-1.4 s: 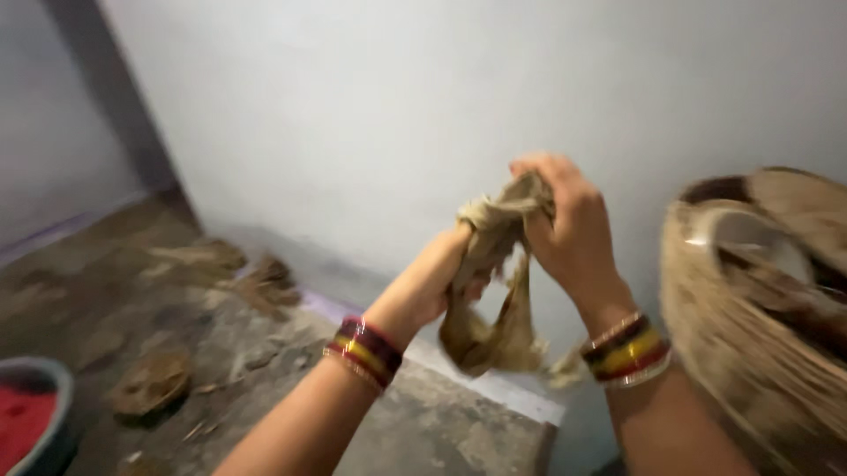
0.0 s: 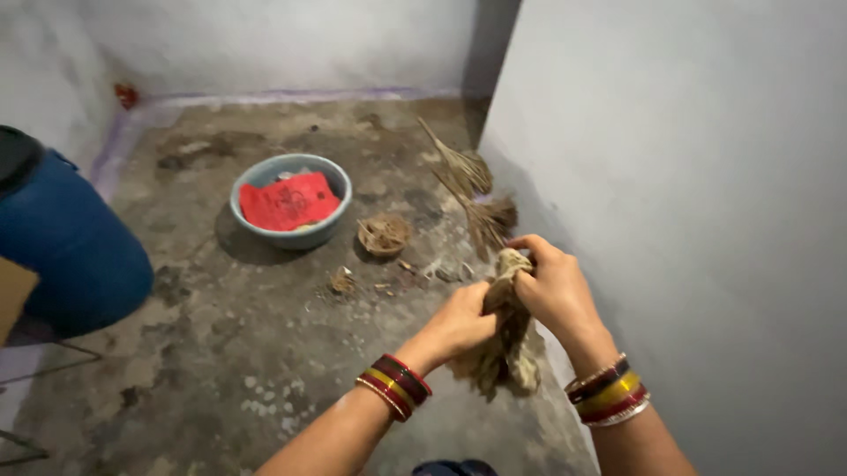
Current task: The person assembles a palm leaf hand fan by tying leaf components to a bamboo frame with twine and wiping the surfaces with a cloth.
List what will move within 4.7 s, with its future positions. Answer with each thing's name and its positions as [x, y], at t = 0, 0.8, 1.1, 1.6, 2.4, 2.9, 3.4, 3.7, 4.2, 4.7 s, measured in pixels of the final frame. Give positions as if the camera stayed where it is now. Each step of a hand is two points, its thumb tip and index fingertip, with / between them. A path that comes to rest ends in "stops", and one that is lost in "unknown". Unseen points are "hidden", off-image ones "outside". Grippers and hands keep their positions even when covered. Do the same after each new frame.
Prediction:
stained beige cloth: [506, 324] [340, 188] [300, 145] [273, 115] [223, 91] [300, 107] [318, 116] [324, 131] [242, 67] [211, 78]
left hand: [508, 314]/[506, 304] [366, 232]/[358, 205] [320, 210]/[318, 198] [225, 140]/[230, 129] [196, 77]/[225, 77] [203, 121]/[211, 130] [225, 93]/[230, 99] [233, 86]/[238, 92] [220, 65]/[229, 85] [192, 60]/[203, 67]
right hand: [523, 266]/[513, 241] [355, 121]/[329, 136] [322, 61]/[286, 78] [342, 86]/[331, 93] [235, 111]/[239, 116] [305, 113]/[308, 124] [322, 119]/[321, 128] [329, 137]/[332, 143] [253, 81]/[257, 86] [243, 113]/[256, 122]

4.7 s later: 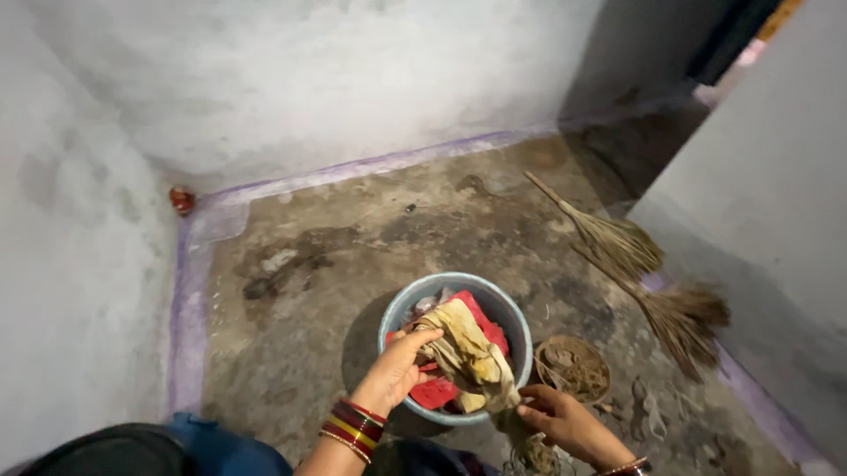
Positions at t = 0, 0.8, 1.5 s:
stained beige cloth: [466, 354] [83, 452] outside
left hand: [437, 332]/[444, 326] outside/[28, 474] outside
right hand: [522, 406]/[523, 393] [473, 364]/[468, 354] outside/[215, 471]

